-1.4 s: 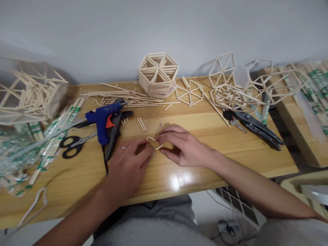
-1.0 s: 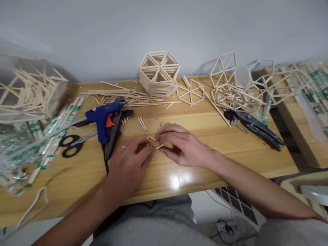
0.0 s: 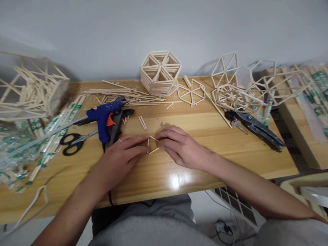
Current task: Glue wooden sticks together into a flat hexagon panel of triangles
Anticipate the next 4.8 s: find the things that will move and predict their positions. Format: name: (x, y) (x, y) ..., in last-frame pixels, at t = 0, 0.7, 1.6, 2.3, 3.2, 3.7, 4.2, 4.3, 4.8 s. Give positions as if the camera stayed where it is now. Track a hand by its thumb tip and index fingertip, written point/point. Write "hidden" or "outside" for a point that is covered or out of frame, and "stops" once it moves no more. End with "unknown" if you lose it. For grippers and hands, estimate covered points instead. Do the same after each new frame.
left hand: (143, 149)/(151, 149) (144, 150)/(151, 149) (144, 149)/(152, 149) (146, 151)/(152, 149) (149, 153)/(153, 151) (145, 150)/(153, 146) stops

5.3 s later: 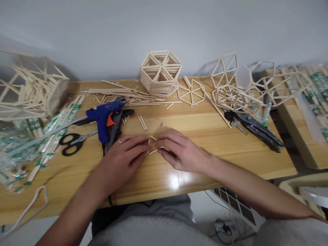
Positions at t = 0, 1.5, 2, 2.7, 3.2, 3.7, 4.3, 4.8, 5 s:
blue hot glue gun: (103, 115) (103, 115) (103, 115) (103, 115) (101, 114) (69, 104) (107, 116) (107, 116) (98, 112)
left hand: (145, 151)/(153, 148) (144, 151)/(152, 147) (144, 152)/(153, 148) (112, 139)/(118, 133) (103, 123)/(102, 128) (85, 115)/(84, 111) (109, 124)/(114, 125) (109, 122)/(114, 127) (101, 115)/(107, 120)
right hand: (161, 150)/(154, 149) (160, 149)/(157, 149) (164, 140)/(162, 138) (196, 98)/(197, 97) (191, 105)/(191, 102) (191, 105)/(193, 96) (189, 101)/(189, 106) (185, 103)/(191, 122) (147, 114)/(157, 124)

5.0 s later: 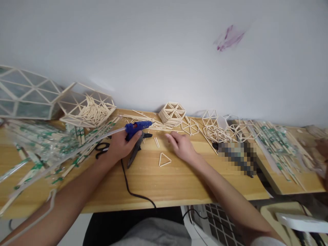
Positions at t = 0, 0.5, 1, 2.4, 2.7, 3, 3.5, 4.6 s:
blue hot glue gun: (135, 129) (137, 129) (137, 129) (142, 134) (142, 133) (139, 131) stops
short wooden stick: (158, 142) (157, 141) (157, 141) (163, 136) (167, 133) (172, 147) (164, 169) (163, 169)
left hand: (140, 131)/(138, 135) (140, 131)/(139, 132) (141, 132)/(140, 132) (146, 136)/(142, 141) (146, 136)/(142, 141) (144, 133)/(143, 135) (144, 133)/(141, 137) (144, 133)/(141, 137)
right hand: (166, 135)/(170, 143) (156, 144)/(156, 141) (160, 143)/(158, 144) (163, 136)/(162, 137) (167, 134)/(166, 134) (173, 149)/(172, 150) (168, 171)/(163, 170) (167, 171)/(163, 172)

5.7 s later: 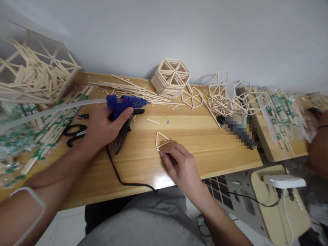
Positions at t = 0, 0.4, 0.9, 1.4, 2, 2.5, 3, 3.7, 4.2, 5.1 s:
short wooden stick: (153, 121) (153, 121) (153, 121) (153, 121) (161, 111) (161, 112) (160, 113) (174, 146) (172, 146) (174, 150)
right hand: (165, 153)/(160, 155) (165, 153)/(160, 154) (165, 154)/(160, 154) (165, 140)/(163, 142) (160, 113)/(160, 112) (159, 112)/(158, 112) (158, 113)/(158, 113) (176, 149)/(174, 151) (174, 149)/(173, 150) (179, 158)/(173, 156)

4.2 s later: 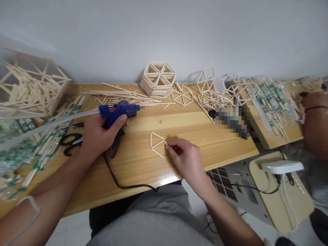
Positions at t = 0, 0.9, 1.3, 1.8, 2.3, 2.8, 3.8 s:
blue hot glue gun: (116, 112) (116, 112) (115, 112) (133, 134) (145, 147) stops
left hand: (124, 117)/(119, 124) (124, 117)/(120, 124) (124, 117)/(119, 122) (137, 140)/(131, 139) (146, 154)/(145, 151) (148, 153)/(144, 152) (147, 153)/(142, 153)
right hand: (168, 146)/(167, 148) (173, 154)/(166, 153) (166, 159)/(165, 152) stops

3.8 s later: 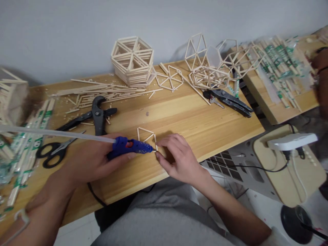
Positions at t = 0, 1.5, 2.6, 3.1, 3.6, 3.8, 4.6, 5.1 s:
blue hot glue gun: (128, 147) (80, 112) (90, 112) stops
left hand: (132, 154)/(129, 153) (93, 116)/(91, 132) (92, 116)/(91, 129) (92, 116)/(91, 127) (87, 114)/(85, 123) (114, 131)/(111, 134) (144, 149)/(146, 150) (143, 149)/(146, 152)
right hand: (159, 154)/(156, 148) (158, 153)/(157, 148) (157, 154)/(157, 149) (158, 154)/(157, 149) (160, 154)/(157, 148) (161, 150)/(156, 146) stops

